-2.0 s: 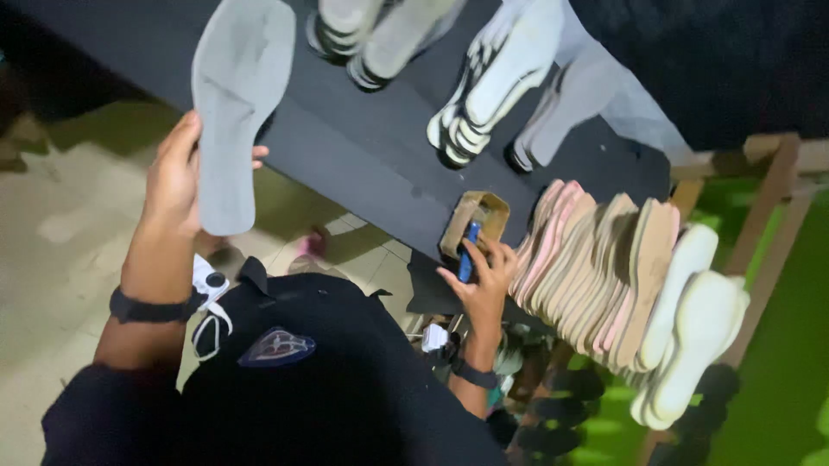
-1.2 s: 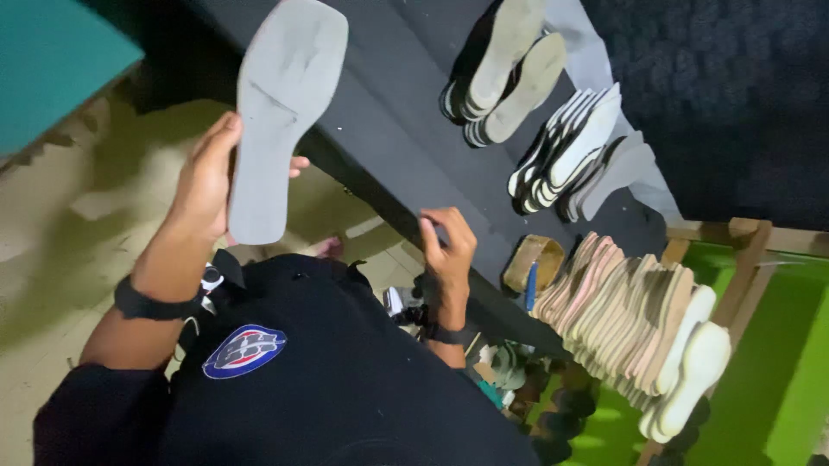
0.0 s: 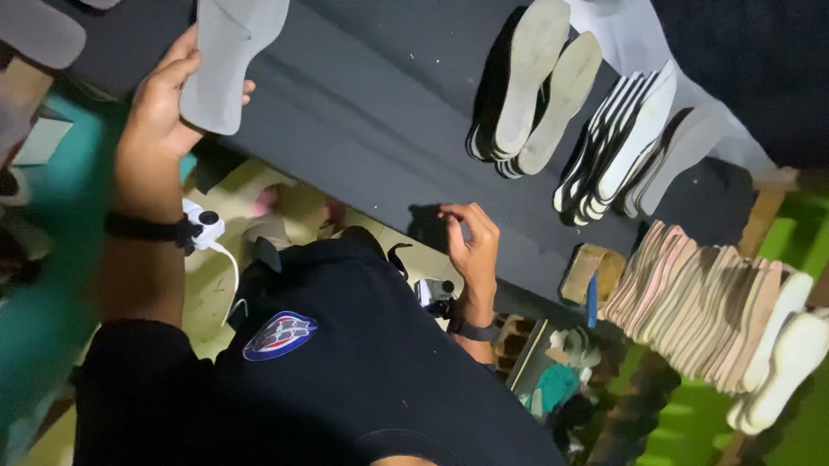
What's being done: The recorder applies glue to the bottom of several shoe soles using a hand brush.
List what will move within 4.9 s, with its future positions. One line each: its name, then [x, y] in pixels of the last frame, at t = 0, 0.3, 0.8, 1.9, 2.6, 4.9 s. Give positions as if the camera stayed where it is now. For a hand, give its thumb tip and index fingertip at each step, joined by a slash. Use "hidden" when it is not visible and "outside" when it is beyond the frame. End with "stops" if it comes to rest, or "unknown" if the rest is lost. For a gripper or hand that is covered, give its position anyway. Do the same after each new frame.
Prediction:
gray shoe sole: [231, 39] [261, 26] [261, 26] hidden hidden hidden
left hand: [194, 56]/[211, 18] [185, 54]/[195, 39] [189, 77]/[182, 49] [553, 219]/[563, 214] [695, 246]/[698, 248] [627, 140]/[618, 127]
right hand: [451, 215]/[445, 208] [444, 202]/[438, 195] [420, 189]/[417, 181] [570, 357]/[573, 352] [610, 355]/[612, 350] [607, 338]/[608, 334]

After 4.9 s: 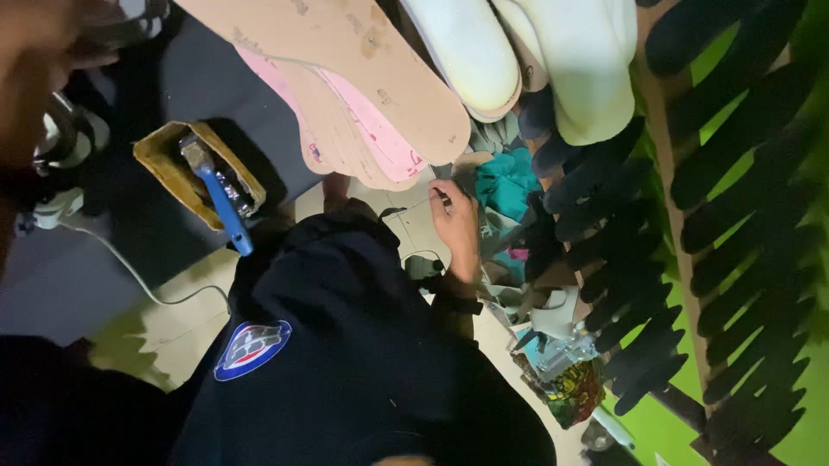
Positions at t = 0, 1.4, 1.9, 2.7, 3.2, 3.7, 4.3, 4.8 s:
gray shoe sole: hidden hidden hidden [3, 216] [48, 274] [75, 281] [34, 261] [36, 272]
blue-handled glue brush: [216, 195] [216, 195] [216, 195] [260, 93] [255, 83] [260, 111] [243, 100] hidden
right hand: [433, 192]/[432, 184] [429, 195]/[429, 184] [411, 203]/[411, 192] [271, 173]/[244, 155] [236, 134]/[210, 113] [236, 150]/[226, 138] [204, 144]/[197, 129] unknown

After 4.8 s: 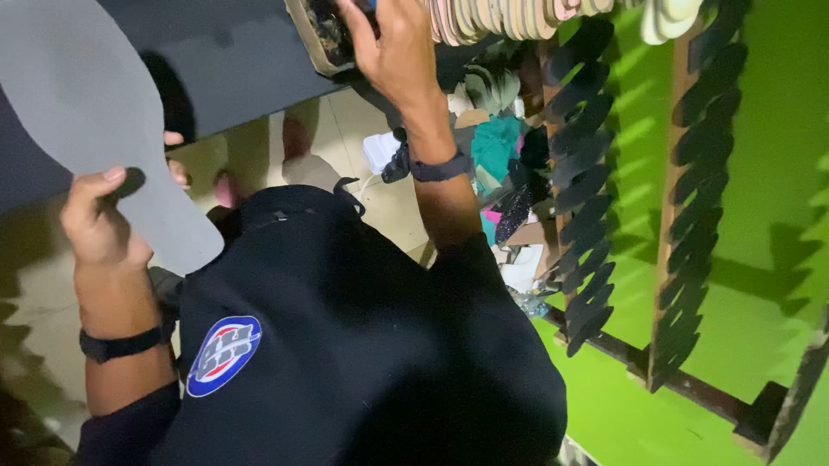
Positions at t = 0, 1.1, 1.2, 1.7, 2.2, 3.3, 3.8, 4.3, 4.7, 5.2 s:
gray shoe sole: [110, 129] [99, 144] [112, 153] [113, 160] [131, 137] [192, 158] [183, 146] [177, 136] [196, 150] [178, 143]
blue-handled glue brush: hidden outside outside [350, 7] [380, 35] [299, 73] [261, 118] [245, 178] [279, 86] [263, 136]
left hand: [115, 178]/[143, 130] [17, 159]/[123, 114] [29, 158]/[130, 131] [16, 171]/[128, 116] [39, 139]/[149, 91] [104, 150]/[221, 123] [100, 148]/[214, 127] [96, 142]/[212, 115] [116, 149]/[224, 124] [90, 142]/[208, 111]

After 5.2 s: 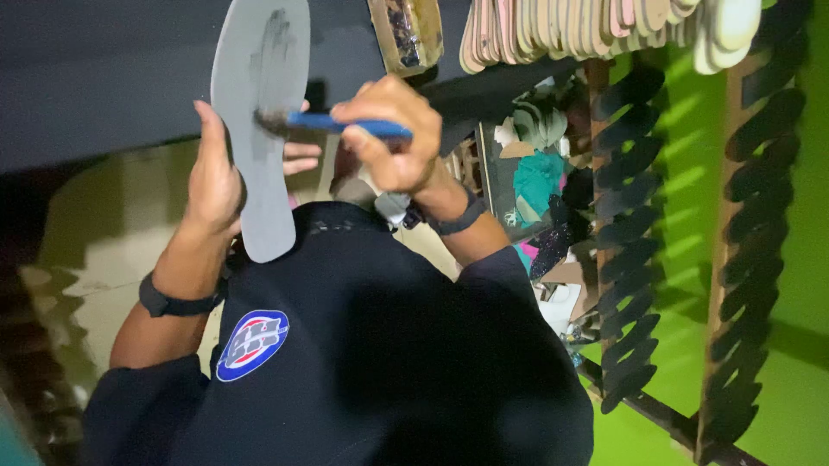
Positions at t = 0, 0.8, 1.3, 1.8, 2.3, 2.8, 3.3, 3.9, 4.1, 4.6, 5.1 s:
gray shoe sole: [260, 119] [264, 119] [245, 111] [221, 92] [215, 84] [212, 80] [202, 74] [210, 60] [211, 60] [236, 61] [249, 58]
blue-handled glue brush: [332, 124] [334, 78] [314, 134] [274, 184] [271, 138] [271, 122] [282, 144] [299, 146] [269, 156] [308, 98] [298, 167]
left hand: [193, 105]/[288, 97] [203, 106]/[298, 113] [173, 98]/[261, 69] [160, 91]/[239, 57] [163, 101]/[231, 97] [169, 105]/[221, 80] [153, 94]/[198, 66] [170, 90]/[207, 52] [166, 87]/[205, 53] [191, 98]/[237, 75] [197, 85]/[243, 65]
right hand: [353, 131]/[346, 113] [340, 113]/[348, 87] [332, 144]/[330, 123] [294, 217]/[289, 196] [289, 178]/[290, 154] [294, 162]/[296, 134] [307, 157]/[305, 134] [320, 173]/[320, 147] [292, 206]/[289, 181] [335, 106]/[334, 84] [322, 182]/[320, 164]

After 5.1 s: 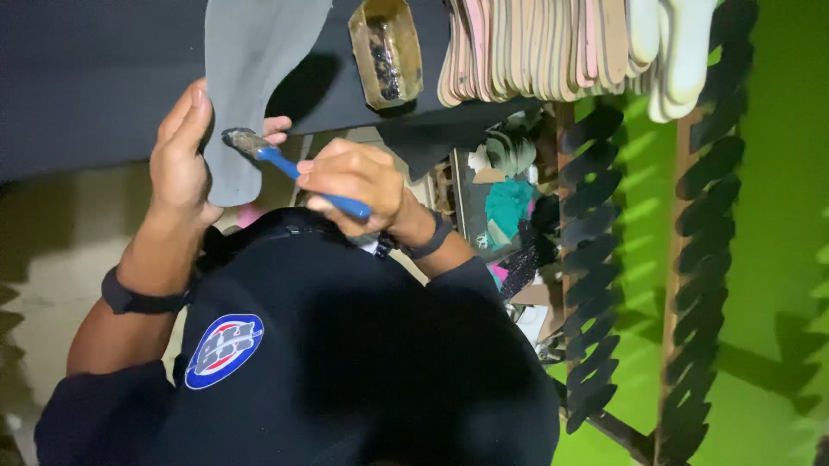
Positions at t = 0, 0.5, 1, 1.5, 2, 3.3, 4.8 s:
gray shoe sole: [249, 71] [330, 56] [289, 45] [254, 68] [71, 111] outside hidden
blue-handled glue brush: [295, 172] [363, 115] [467, 110] [442, 98] [399, 133] [414, 116] [414, 116]
left hand: [197, 91]/[241, 77] [291, 86]/[317, 79] [255, 80]/[272, 70] [235, 109]/[251, 91] [62, 178]/[76, 144] outside unknown
right hand: [317, 188]/[316, 171] [388, 143]/[392, 127] [501, 110]/[505, 97] [465, 122]/[460, 103] [398, 179]/[393, 137] [359, 162]/[367, 142] [416, 151]/[427, 133]

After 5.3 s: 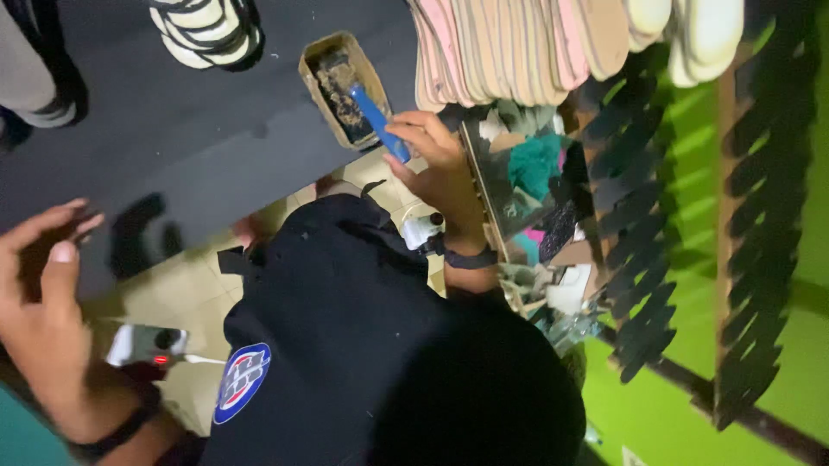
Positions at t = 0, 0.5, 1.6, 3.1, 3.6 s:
gray shoe sole: outside outside hidden [414, 63] [274, 138]
blue-handled glue brush: [370, 114] [363, 99] [363, 99] hidden hidden
left hand: [60, 244]/[57, 214] outside outside [302, 169]/[292, 130] [246, 293]/[211, 241]
right hand: [388, 159]/[391, 127] [476, 133]/[479, 105] [500, 139]/[501, 123] [370, 166]/[353, 138] [301, 204]/[299, 207]

